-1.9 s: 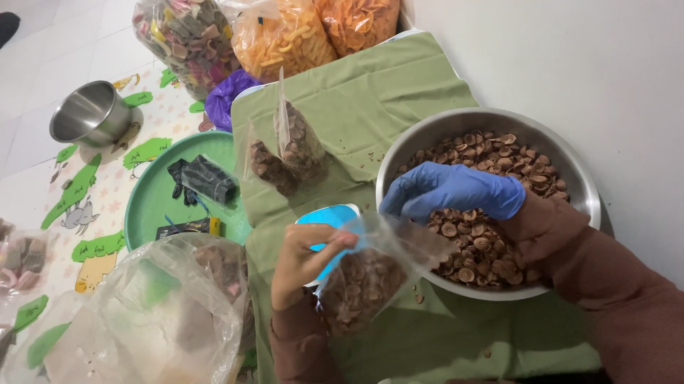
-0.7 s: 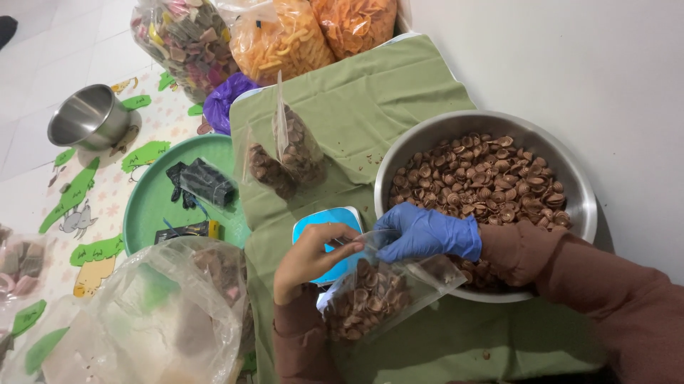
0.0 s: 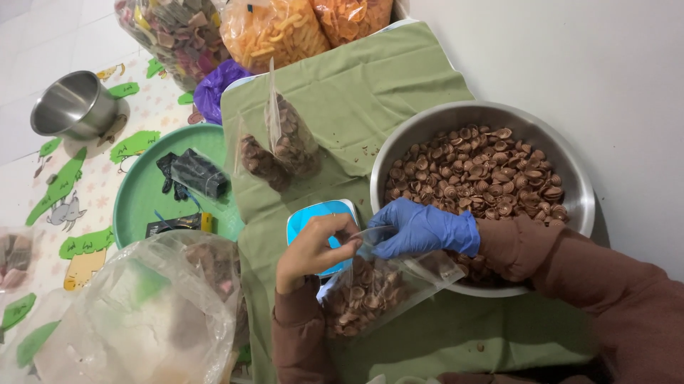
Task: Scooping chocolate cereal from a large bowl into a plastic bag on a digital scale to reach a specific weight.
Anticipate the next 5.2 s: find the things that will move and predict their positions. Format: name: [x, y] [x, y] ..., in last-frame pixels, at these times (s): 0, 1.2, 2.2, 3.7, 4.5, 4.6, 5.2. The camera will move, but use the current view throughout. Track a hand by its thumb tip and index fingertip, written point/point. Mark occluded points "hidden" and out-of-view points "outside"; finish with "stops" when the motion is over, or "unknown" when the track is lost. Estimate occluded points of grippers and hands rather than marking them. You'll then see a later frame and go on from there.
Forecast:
clear zip bag of chocolate cereal: [370, 288] [360, 285] [351, 289] stops
left hand: [357, 243]/[355, 242] [347, 243]/[348, 249] [338, 253]/[338, 254] [334, 255]/[337, 256] [344, 248]/[348, 248] stops
right hand: [374, 257]/[374, 251] [401, 285]/[403, 268] [411, 279]/[413, 271] [389, 270]/[389, 273] [387, 278]/[388, 274] stops

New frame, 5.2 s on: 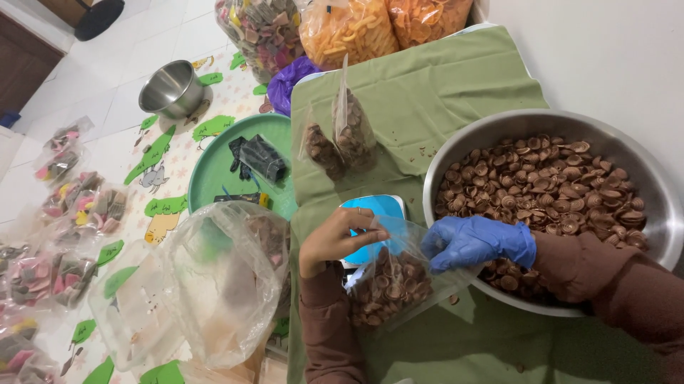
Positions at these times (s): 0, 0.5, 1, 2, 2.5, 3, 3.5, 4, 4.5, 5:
left hand: [387, 236]/[392, 236] [387, 237]/[392, 236] [387, 237]/[391, 235] [386, 238]/[390, 238] [386, 238]/[390, 237] [387, 239]/[389, 237] [401, 248]/[400, 248] [411, 249]/[406, 250] [411, 251]/[405, 250] [402, 242]/[400, 247]
right hand: [426, 275]/[426, 268] [426, 274]/[431, 271] [427, 271]/[431, 270] [429, 271]/[433, 269] [431, 270]/[434, 270] [428, 273]/[430, 271] [416, 258]/[417, 252] stops

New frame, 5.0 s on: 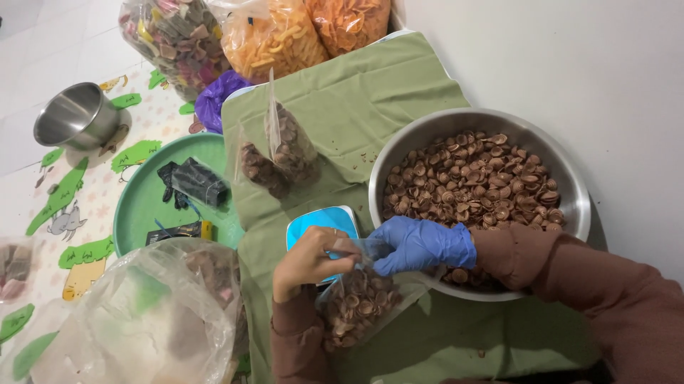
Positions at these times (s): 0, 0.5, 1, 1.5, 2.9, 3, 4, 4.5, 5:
left hand: [356, 259]/[354, 264] [335, 254]/[333, 264] [355, 267]/[356, 267] [343, 268]/[347, 271] [355, 276]/[355, 278] [354, 277]/[354, 278] [360, 283]/[361, 281] [364, 278]/[362, 280] [365, 279]/[365, 279]
right hand: [375, 272]/[371, 264] [378, 277]/[373, 270] [378, 278]/[373, 270] [390, 286]/[391, 274] [384, 291]/[393, 291] [384, 291]/[393, 293] [382, 292]/[376, 290] [374, 286]/[368, 285] [373, 284]/[364, 285]

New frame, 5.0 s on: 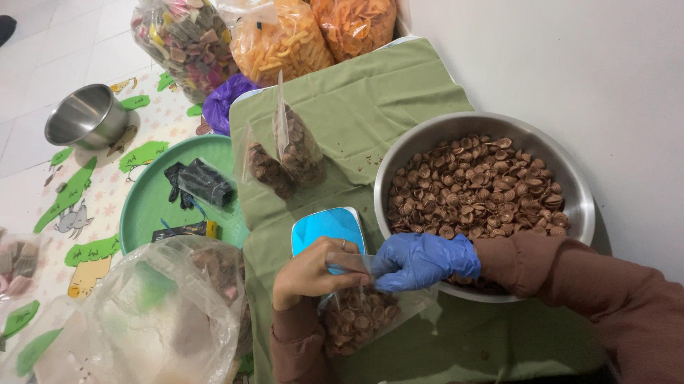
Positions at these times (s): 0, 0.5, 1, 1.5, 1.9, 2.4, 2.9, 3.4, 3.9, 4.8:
left hand: [371, 280]/[372, 280] [373, 279]/[369, 282] [359, 274]/[357, 278] [341, 270]/[341, 275] [341, 272]/[344, 273] [336, 270]/[342, 268] [341, 271]/[347, 270] [341, 272]/[346, 272] [328, 267]/[338, 264] [340, 264]/[347, 262]
right hand: [379, 286]/[369, 287] [377, 286]/[369, 280] [383, 288]/[377, 278] [383, 300]/[380, 288] [383, 300]/[390, 292] [394, 291]/[398, 291] [392, 299]/[397, 296] [394, 301]/[392, 296] [403, 303]/[414, 297] [392, 293]/[401, 286]

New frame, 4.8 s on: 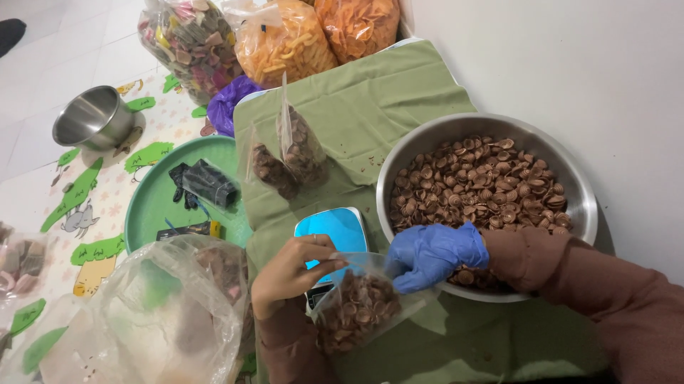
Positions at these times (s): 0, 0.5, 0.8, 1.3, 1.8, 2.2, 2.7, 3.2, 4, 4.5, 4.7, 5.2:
clear zip bag of chocolate cereal: [359, 303] [358, 303] [364, 305] [363, 306] [364, 308] [359, 307] [357, 309] [352, 303] [352, 301] [319, 218] [327, 140] [335, 134]
left hand: [342, 263]/[349, 262] [346, 264]/[342, 273] [356, 268]/[343, 276] [356, 267]/[337, 277] [365, 278]/[361, 284] [354, 276]/[356, 279] [353, 282]/[351, 282] [344, 271]/[339, 279] [346, 267]/[347, 271] [278, 200]/[284, 213] [296, 120]/[298, 133] [332, 127]/[319, 129]
right hand: [393, 293]/[402, 286] [383, 290]/[398, 292] [388, 294]/[397, 288] [383, 284]/[381, 281] [380, 289]/[377, 286] [381, 286]/[381, 282] [383, 286]/[387, 282] [396, 289]/[396, 276] [399, 274]/[396, 268] [417, 185]/[420, 183] [414, 178]/[417, 186] [411, 181]/[415, 190]

